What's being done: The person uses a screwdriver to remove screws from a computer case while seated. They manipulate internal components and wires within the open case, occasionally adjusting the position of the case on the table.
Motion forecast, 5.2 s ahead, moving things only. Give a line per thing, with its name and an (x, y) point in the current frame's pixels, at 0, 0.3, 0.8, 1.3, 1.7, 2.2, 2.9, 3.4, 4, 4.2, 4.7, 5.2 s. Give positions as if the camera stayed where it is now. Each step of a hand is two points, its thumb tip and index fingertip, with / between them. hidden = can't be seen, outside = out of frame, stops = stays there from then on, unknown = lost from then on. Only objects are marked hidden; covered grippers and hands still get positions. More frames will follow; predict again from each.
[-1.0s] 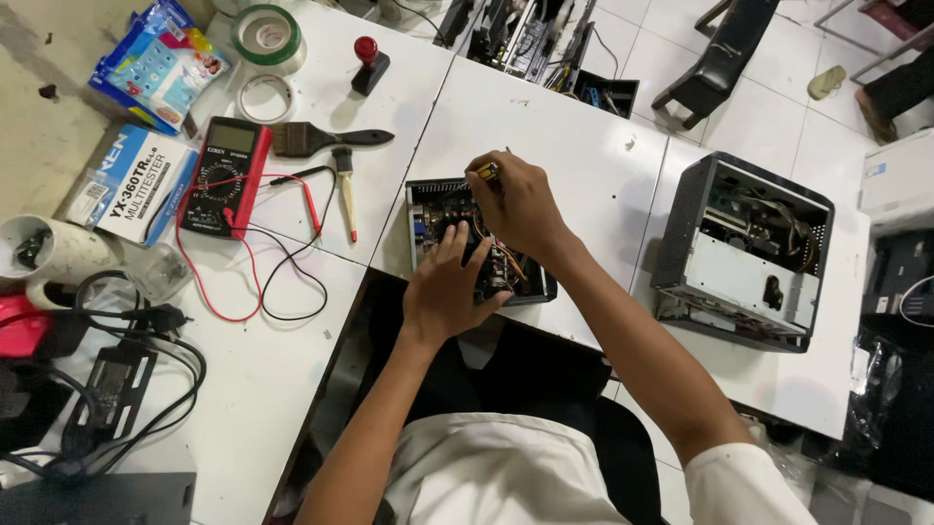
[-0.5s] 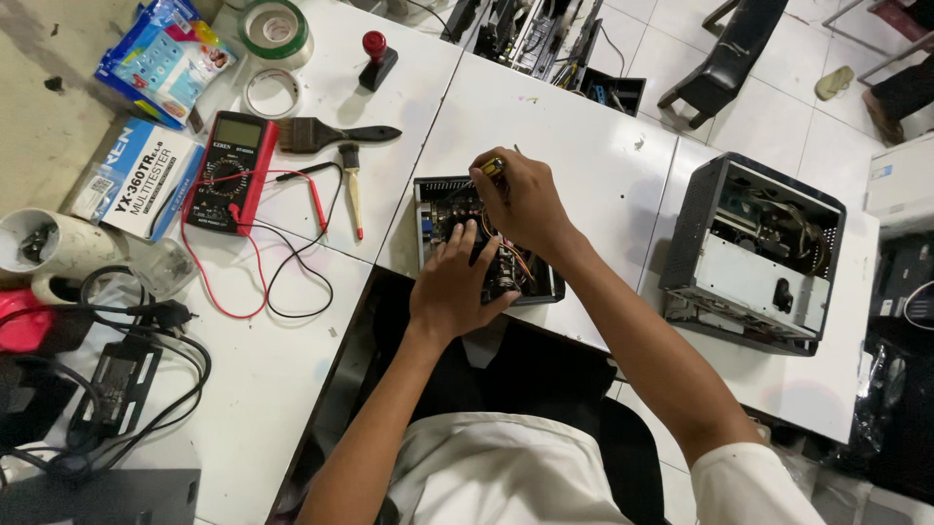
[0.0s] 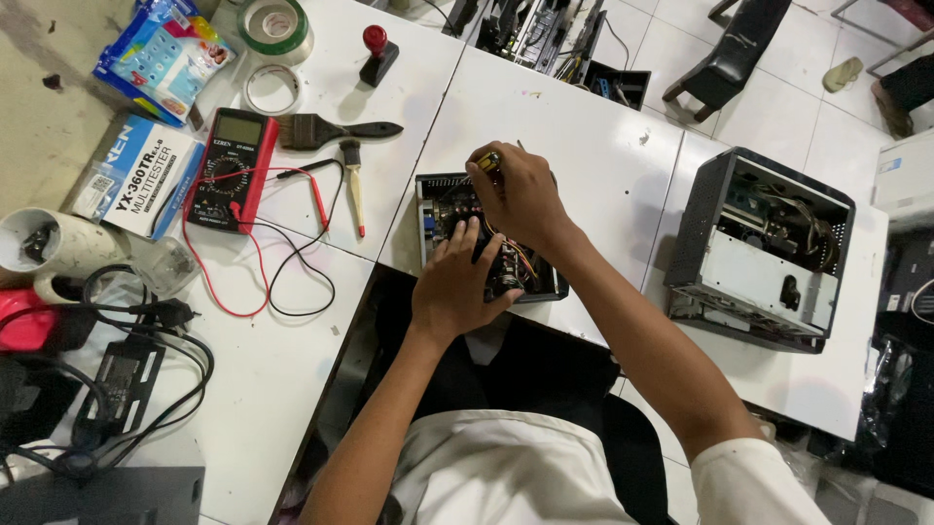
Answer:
yellow-handled screwdriver: (489, 163) (491, 161) (469, 185) (485, 145) (473, 150) (470, 151) (472, 151) (474, 151) (488, 146) (480, 141) (462, 129) (482, 209)
small open black computer case with motherboard: (492, 238) (492, 238) (492, 238) (492, 238) (492, 238) (492, 238) (492, 238) (492, 238) (492, 238) (492, 238) (511, 240) (500, 235)
left hand: (518, 294)/(501, 233) (517, 293)/(500, 232) (522, 292)/(508, 234) (522, 292)/(507, 234) (521, 290)/(507, 233) (521, 291)/(506, 235) (522, 291)/(506, 236) (522, 285)/(506, 246) (493, 158)/(483, 130) (480, 148)/(474, 122) (463, 147)/(474, 142) (508, 186)/(485, 211)
right hand: (472, 165)/(470, 162) (472, 160)/(471, 160) (455, 185)/(462, 182) (495, 131)/(511, 129) (491, 134)/(490, 135) (479, 141)/(504, 135) (454, 177)/(438, 169) (476, 142)/(503, 147) (484, 139)/(512, 137) (487, 149)/(486, 146) (543, 186)/(541, 162) (537, 188)/(538, 169)

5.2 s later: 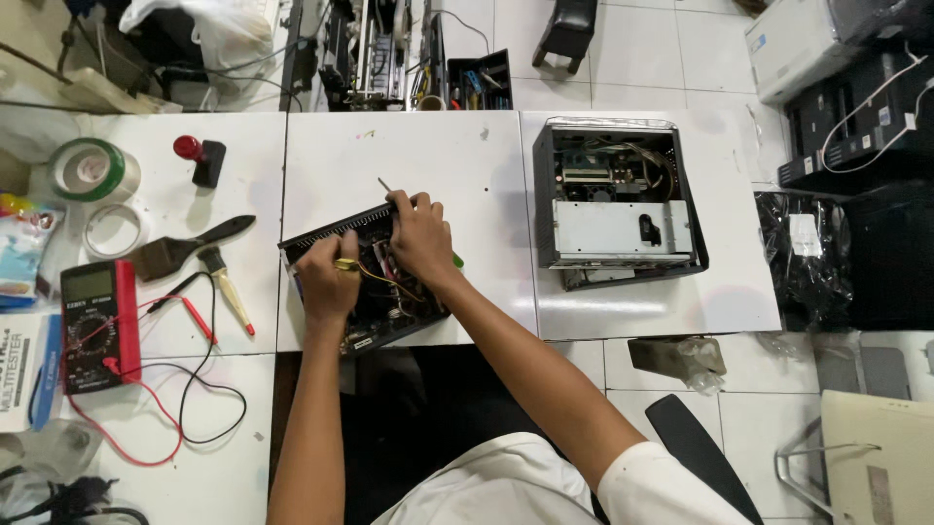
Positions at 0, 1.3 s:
yellow-handled screwdriver: (340, 264) (476, 269)
small open black computer case with motherboard: (369, 280) (404, 212)
left hand: (354, 233)/(346, 263) (469, 239)/(454, 256)
right hand: (395, 217)/(389, 200) (564, 275)/(583, 261)

